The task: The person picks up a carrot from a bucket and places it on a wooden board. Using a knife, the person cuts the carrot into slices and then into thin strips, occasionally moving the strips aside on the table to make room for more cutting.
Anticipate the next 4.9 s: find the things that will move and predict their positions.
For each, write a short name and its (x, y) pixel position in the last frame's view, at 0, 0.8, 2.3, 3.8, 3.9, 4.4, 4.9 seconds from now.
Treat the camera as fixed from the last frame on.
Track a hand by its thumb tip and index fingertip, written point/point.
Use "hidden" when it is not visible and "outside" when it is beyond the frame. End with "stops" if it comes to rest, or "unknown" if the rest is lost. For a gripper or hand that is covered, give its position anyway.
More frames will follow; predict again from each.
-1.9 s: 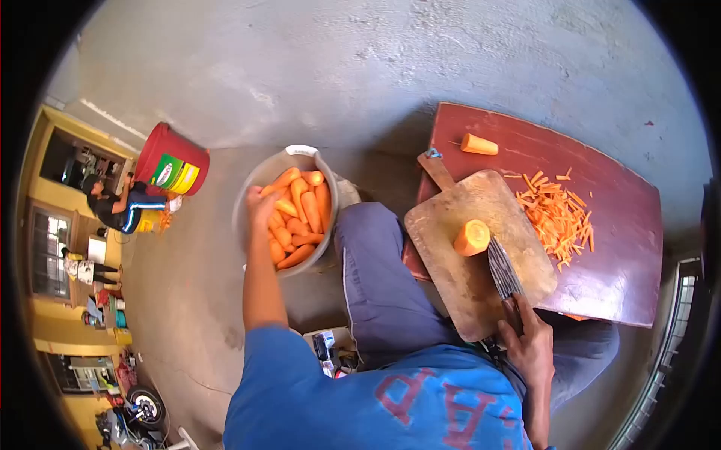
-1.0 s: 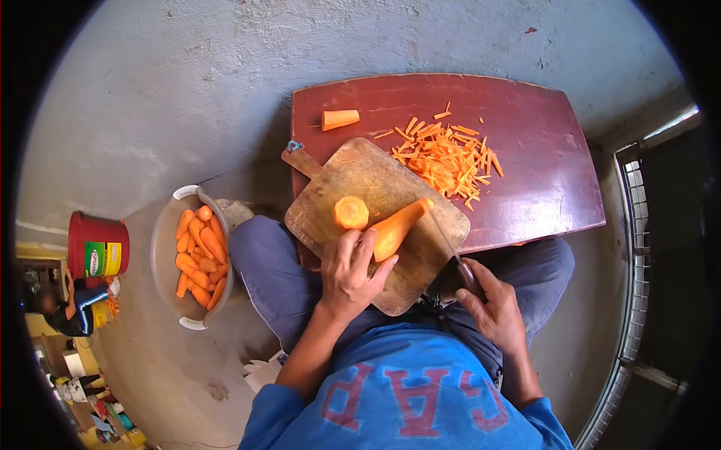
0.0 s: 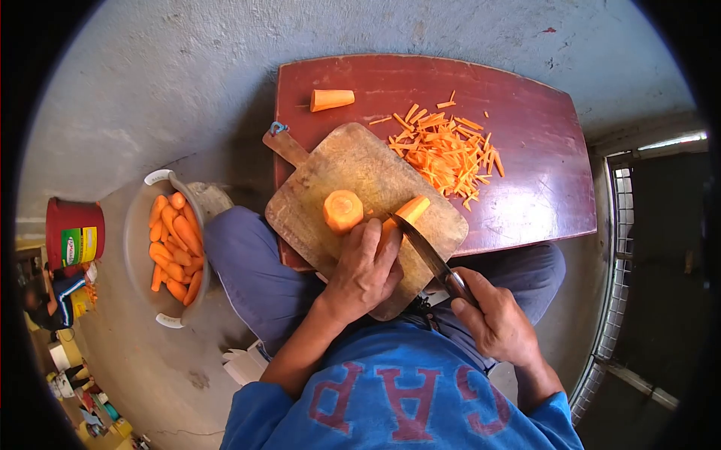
large knife with dark handle: (426, 250) (414, 238) (449, 199) (492, 231) (495, 228) (428, 238) (426, 271)
large peeled carrot (thick end): (388, 231) (391, 226) (317, 127) hidden (322, 124) (315, 127) (315, 127)
tapered carrot tip piece: (413, 209) (414, 206) (448, 228) (364, 101) stops
thick round carrot chunk: (342, 210) (342, 210) (342, 210) (342, 210) (342, 210) (374, 229) (370, 233)
left hand: (392, 263)/(397, 226) (392, 252)/(392, 217) (318, 144)/(307, 120) (357, 122)/(362, 100) (347, 149)/(338, 129) (382, 248)/(378, 218) (375, 257)/(389, 234)
right hand: (453, 304)/(452, 270) (433, 279)/(436, 259) (463, 215)/(451, 215) (509, 253)/(490, 242) (515, 250)/(495, 240) (443, 292)/(446, 256) (445, 328)/(446, 285)

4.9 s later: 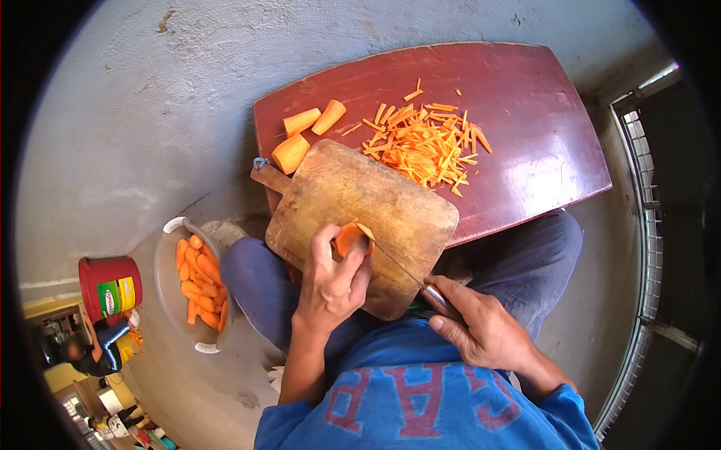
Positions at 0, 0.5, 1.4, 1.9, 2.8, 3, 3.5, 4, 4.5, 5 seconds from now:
large knife with dark handle: (403, 270) (405, 257) (388, 250) (386, 231) (363, 220) (378, 218) (388, 241) (375, 235) (386, 239) (378, 243)
left hand: (362, 262)/(367, 239) (365, 254)/(369, 231) (369, 252)/(369, 233) (370, 253)/(362, 233) (369, 248)/(360, 229) (368, 249)/(359, 229) (366, 249)/(360, 230) (366, 251)/(359, 230) stops
right hand: (430, 324)/(428, 280) (434, 317)/(432, 270) (420, 305)/(414, 264) (420, 282)/(415, 248) (388, 259)/(385, 235) (409, 265)/(404, 236) (424, 295)/(420, 263) (399, 275)/(393, 247) (425, 295)/(416, 258) (410, 294)/(407, 261)

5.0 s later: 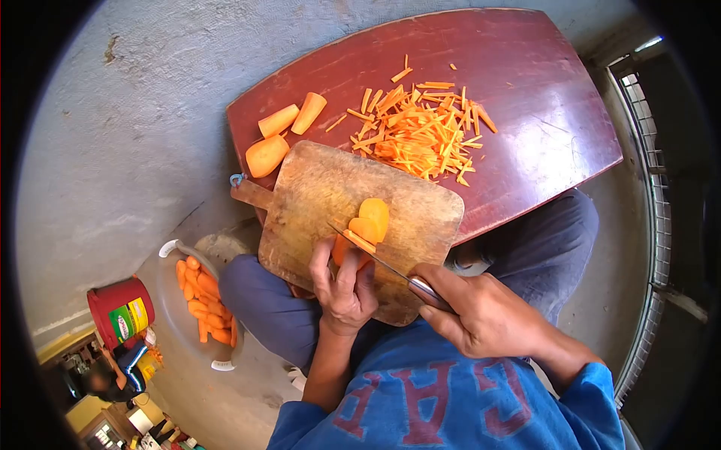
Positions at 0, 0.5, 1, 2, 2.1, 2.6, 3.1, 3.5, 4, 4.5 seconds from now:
large knife with dark handle: (381, 262) (370, 241) (377, 270) (383, 253) (393, 266) (387, 285) (370, 267) (347, 245) (378, 261) (389, 282)
right hand: (422, 317)/(415, 277) (416, 295)/(405, 256) (421, 328)/(415, 284) (428, 302)/(417, 265) (441, 318)/(431, 279) (441, 342)/(428, 299) (418, 318)/(407, 278) (373, 279)/(383, 255) (410, 299)/(405, 268) (434, 334)/(430, 299)

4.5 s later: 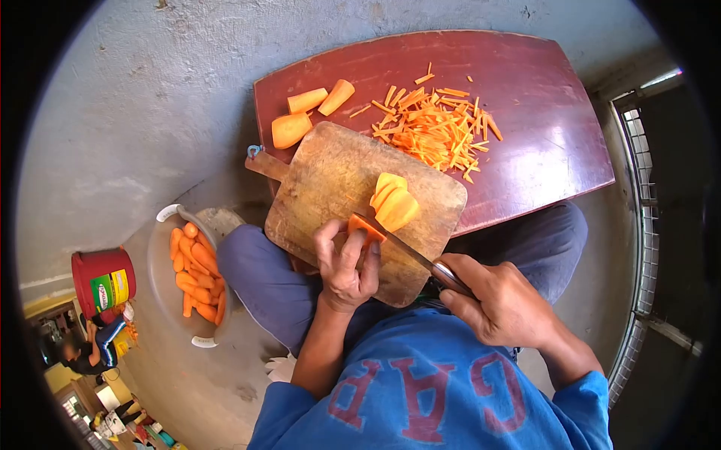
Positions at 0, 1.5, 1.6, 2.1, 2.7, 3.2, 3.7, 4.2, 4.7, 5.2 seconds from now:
large knife with dark handle: (403, 247) (394, 236) (401, 243) (380, 242) (363, 223) (383, 242) (382, 247) (375, 227) (382, 249) (367, 215)
right hand: (442, 300)/(439, 268) (438, 285)/(433, 252) (444, 296)/(439, 260) (418, 291)/(422, 262) (392, 258)/(401, 240) (430, 292)/(423, 260) (422, 298)/(428, 274) (416, 275)/(410, 246) (423, 300)/(427, 272) (407, 260)/(407, 242)

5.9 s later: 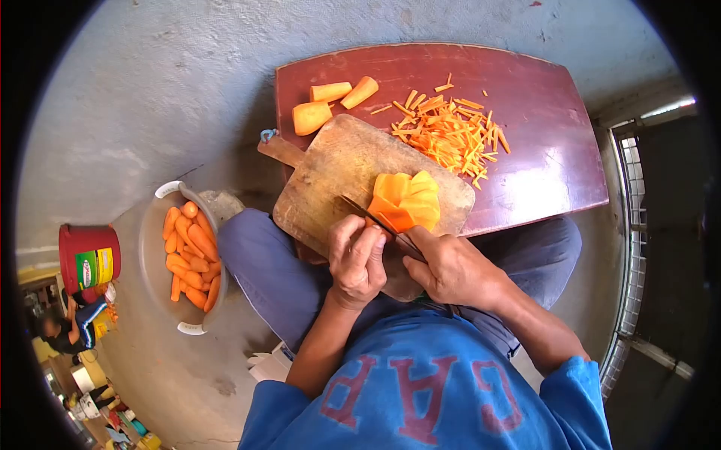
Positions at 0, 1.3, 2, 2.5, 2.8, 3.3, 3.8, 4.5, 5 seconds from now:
large knife with dark handle: (381, 225) (382, 233) (416, 219) (411, 242) (406, 237) (385, 251) (382, 260) (361, 236) (371, 248)
thick round carrot chunk: (375, 226) (376, 228) (371, 225) (372, 226) (347, 227) (343, 231) (336, 229) stops
left hand: (380, 232)/(378, 223) (373, 236)/(373, 225) (380, 234)/(368, 214) (378, 235)/(368, 217) (353, 231)/(342, 227) (352, 242)/(334, 218) (347, 241)/(326, 221) stops
right hand: (406, 262)/(411, 241) (415, 281)/(418, 255) (446, 263)/(448, 245) (437, 279)/(432, 255) (432, 280)/(430, 258) (411, 293)/(415, 270) (414, 311)/(411, 275) (384, 269)/(384, 243) (408, 299)/(407, 267)

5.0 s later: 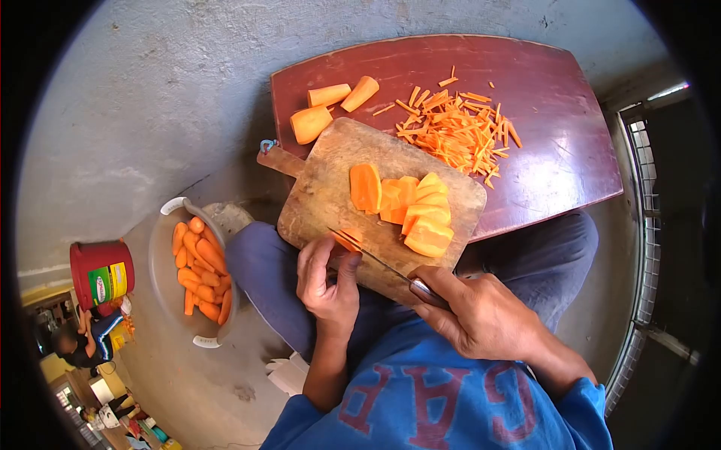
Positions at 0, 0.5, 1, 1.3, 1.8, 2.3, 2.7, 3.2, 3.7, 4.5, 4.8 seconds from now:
large knife with dark handle: (381, 262) (376, 263) (368, 256) (367, 242) (451, 199) (480, 264) (440, 175) (449, 191) (507, 181) (468, 202) (424, 175)
thick round carrot chunk: (345, 242) (345, 242) (348, 245) (348, 240) (365, 219) hidden hidden hidden hidden hidden hidden
bunch of flat carrot slices: (407, 205) (407, 205) (407, 205) (407, 205) (407, 205) (409, 207) (386, 172) (373, 146) (373, 146) (377, 152) (366, 154)
wooden cutting board with handle: (380, 211) (380, 211) (380, 211) (380, 211) (380, 211) (380, 211) (380, 211) (380, 211) (388, 218) (389, 224) (389, 224)
left hand: (356, 252)/(331, 235) (351, 252)/(331, 236) (357, 251)/(333, 235) (371, 254)/(332, 226) (365, 232)/(353, 195) (373, 214)/(368, 167) (363, 202)/(349, 158) (329, 174)/(290, 150) (340, 190)/(300, 169) (374, 197)/(345, 144) (369, 189)/(337, 140)
right hand: (421, 315)/(419, 280) (412, 314)/(413, 280) (394, 289)/(394, 262) (407, 283)/(405, 258) (482, 251)/(477, 225) (530, 277)/(511, 255) (484, 181)/(464, 166) (487, 222)/(483, 197) (533, 191)/(517, 196) (480, 216)/(473, 176) (428, 191)/(422, 159)

